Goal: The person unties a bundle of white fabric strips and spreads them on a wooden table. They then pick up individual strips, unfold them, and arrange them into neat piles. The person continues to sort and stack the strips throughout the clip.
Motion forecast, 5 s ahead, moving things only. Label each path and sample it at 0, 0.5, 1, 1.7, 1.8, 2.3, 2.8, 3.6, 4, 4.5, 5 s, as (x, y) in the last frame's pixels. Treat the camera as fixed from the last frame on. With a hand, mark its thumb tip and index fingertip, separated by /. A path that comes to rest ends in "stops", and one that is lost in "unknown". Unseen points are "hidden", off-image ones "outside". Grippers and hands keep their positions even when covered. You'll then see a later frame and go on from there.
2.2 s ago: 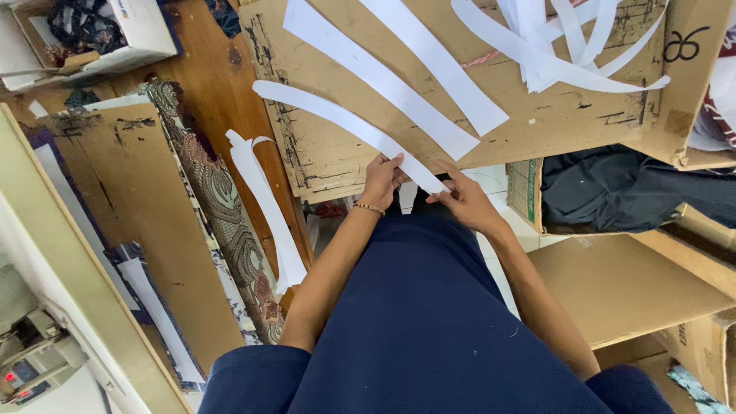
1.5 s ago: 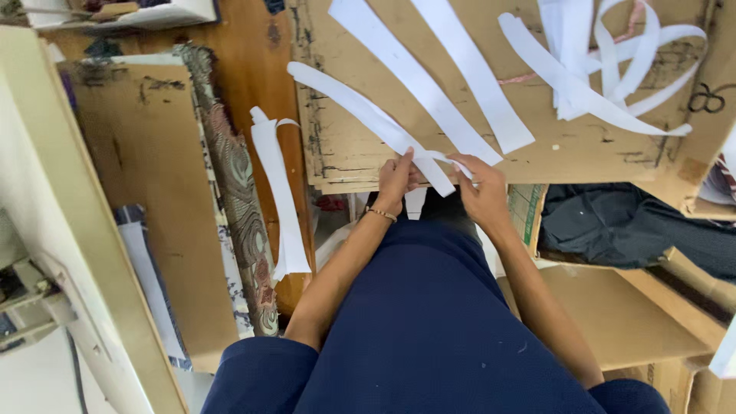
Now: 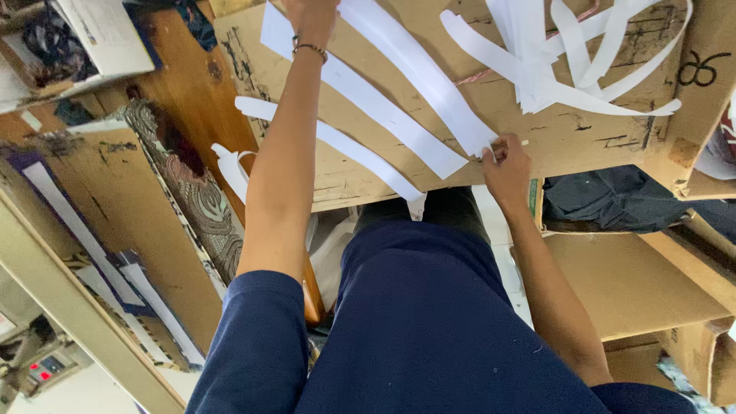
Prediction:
narrow curved white fabric strips: (336, 139) (336, 139) (340, 156) (344, 148) (345, 148) (368, 145) (361, 146) (318, 225) (335, 161) (337, 136) (351, 141)
single curved white fabric strip: hidden hidden hidden hidden hidden hidden hidden hidden (343, 226) (492, 231) (443, 111)
left hand: outside (332, 127)/(322, 132) (389, 206)/(397, 213) (383, 177)/(388, 171) (357, 152)/(363, 146) (285, 93)/(292, 85) (242, 91)/(267, 82) (336, 229)/(357, 223) (335, 189)/(359, 189) (247, 75)/(248, 68) (471, 154)/(475, 162)
right hand: (485, 149)/(496, 143) (430, 215)/(440, 195) (429, 230)/(420, 228) (416, 232)/(413, 230) (418, 233)/(415, 231) (452, 223)/(451, 226) (450, 221)/(450, 227) (287, 280)/(273, 264) (363, 212)/(364, 192) (586, 250)/(615, 230) (474, 131)/(503, 46)

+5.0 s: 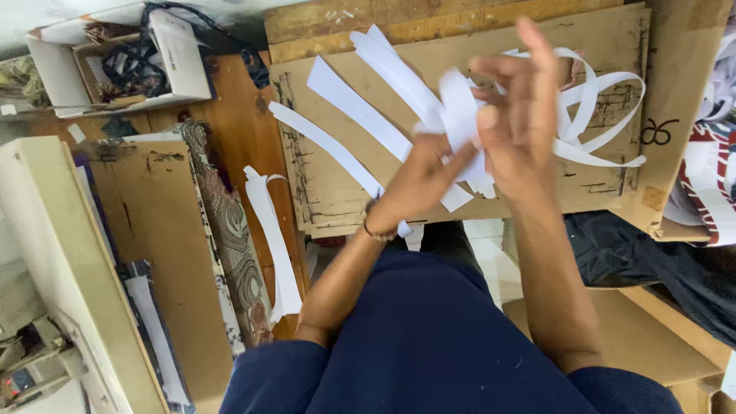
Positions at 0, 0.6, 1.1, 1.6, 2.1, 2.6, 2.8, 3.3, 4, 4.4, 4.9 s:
narrow curved white fabric strips: (343, 155) (343, 155) (343, 155) (343, 155) (353, 158) (348, 167) (353, 172) (370, 191) (391, 135) (388, 138) hidden
single curved white fabric strip: (460, 113) (442, 103) (440, 109) hidden hidden hidden hidden hidden hidden hidden hidden
left hand: (477, 147)/(478, 158) (400, 49)/(390, 36) (394, 53)/(373, 59) (361, 160)/(341, 172) (370, 154)/(354, 157) (355, 162)/(350, 165) (358, 166)/(350, 171) (359, 173)/(366, 176) (361, 82)/(363, 92) (348, 92)/(334, 84) (357, 122)/(333, 118)
right hand: (487, 115)/(502, 70) (489, 167)/(484, 165) (494, 181)/(503, 154) (409, 203)/(413, 180) (379, 207)/(393, 176) (374, 203)/(386, 180) (382, 200)/(384, 182) (391, 213)/(395, 202) (427, 192)/(444, 165) (435, 196)/(449, 172) (416, 179)/(435, 152)

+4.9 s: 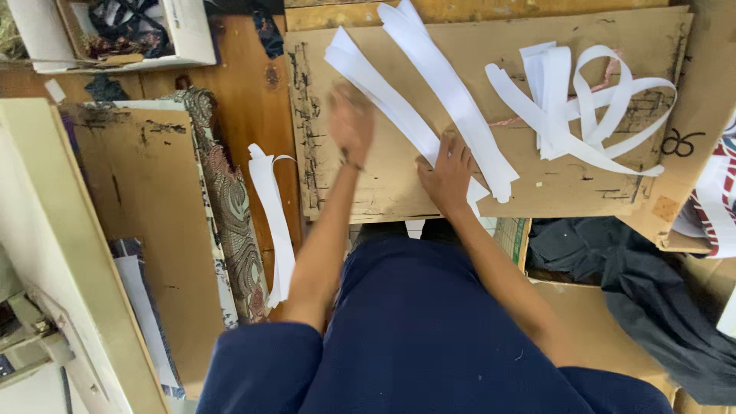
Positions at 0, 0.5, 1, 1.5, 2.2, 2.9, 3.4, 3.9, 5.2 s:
wide white fabric strip stack: (400, 113) (398, 134) (418, 179) (379, 193) (377, 185) (380, 186) (379, 188) (384, 164) (366, 139)
thick white fabric strip stack: (454, 98) (454, 98) (454, 98) (454, 98) (454, 98) (454, 98) (454, 98) (454, 98) (473, 100)
left hand: (364, 94)/(338, 86) (403, 173)/(389, 132) (408, 188)/(410, 166) (352, 172)/(360, 167) (337, 155)/(367, 145) (339, 150)/(365, 146) (357, 170)/(371, 165) (376, 160)/(378, 157) (467, 142)/(449, 110)
right hand: (421, 161)/(445, 135) (400, 163)/(412, 138) (404, 199)/(412, 183) (366, 201)/(375, 176) (367, 206)/(376, 178) (374, 208)/(376, 202) (375, 203)/(370, 188) (386, 190)/(385, 177) (474, 120)/(474, 113)

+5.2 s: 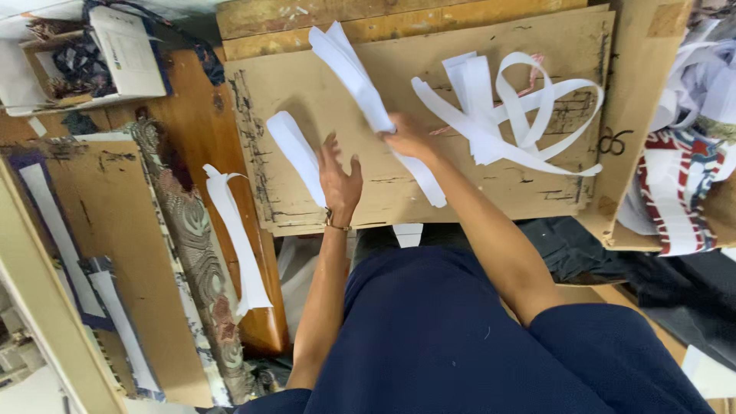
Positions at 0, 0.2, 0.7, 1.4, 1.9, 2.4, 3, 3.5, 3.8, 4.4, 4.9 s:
wide white fabric strip stack: (298, 156) (298, 156) (298, 156) (298, 156) (298, 156) (298, 156) (309, 163) (298, 178) (268, 183) (240, 194) (239, 201)
thick white fabric strip stack: (378, 117) (390, 111) (462, 122) (422, 146) (391, 180) (368, 198) (380, 183) (345, 152) (246, 136) (237, 157) (233, 120)
left hand: (356, 157)/(332, 129) (382, 141)/(392, 97) (454, 108)/(456, 83) (391, 137)/(400, 123) (375, 168)/(383, 160) (341, 159)/(345, 161) (281, 139)/(269, 122) (273, 158)/(263, 149) (226, 185)/(219, 175) (193, 207)/(180, 202) (192, 218)/(196, 210)
right hand: (380, 136)/(383, 129) (396, 133)/(390, 130) (470, 117)/(436, 105) (445, 147)/(442, 132) (397, 193)/(407, 178) (355, 196)/(347, 184) (377, 174)/(377, 162) (342, 148)/(346, 129) (267, 171)/(262, 158) (248, 172)/(237, 150) (241, 130)/(236, 119)

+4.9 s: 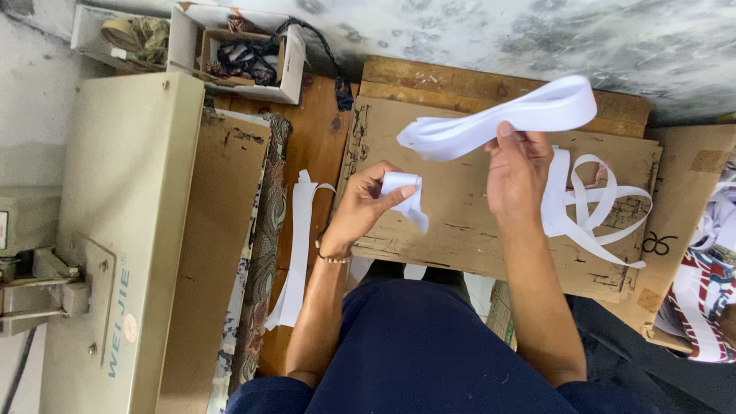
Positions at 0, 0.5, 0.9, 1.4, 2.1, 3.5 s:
wide white fabric strip stack: (404, 198) (409, 194) (403, 218) (400, 185) hidden hidden
thick white fabric strip stack: (500, 121) (442, 143) (408, 170) (382, 150) (388, 165) (408, 174)
left hand: (411, 191)/(409, 187) (401, 172)/(413, 158) (390, 177)/(398, 158) (403, 177)/(405, 167) (382, 166)/(386, 161) (403, 152)/(392, 138)
right hand: (504, 130)/(510, 120) (448, 159)/(451, 143) (417, 188)/(420, 172) (417, 190)/(413, 179) (415, 180)/(395, 179) (414, 185)/(420, 173)

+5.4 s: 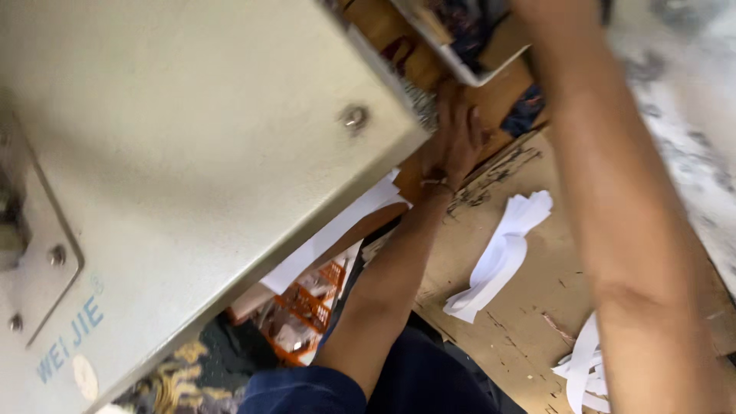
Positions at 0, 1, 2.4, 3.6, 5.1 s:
thick white fabric strip stack: (500, 255) (500, 255) (500, 255) (490, 265) (486, 259)
patterned fabric tie string: hidden hidden (540, 360) (542, 344) (542, 344)
left hand: (478, 106)/(466, 82) (521, 108)/(502, 102) (559, 308)/(537, 308) (480, 253)/(464, 242) (316, 245)/(292, 229)
right hand: (533, 36)/(536, 20) (647, 331)/(649, 327) (534, 394)/(528, 390) (489, 277)/(498, 269) (511, 286)/(536, 282)

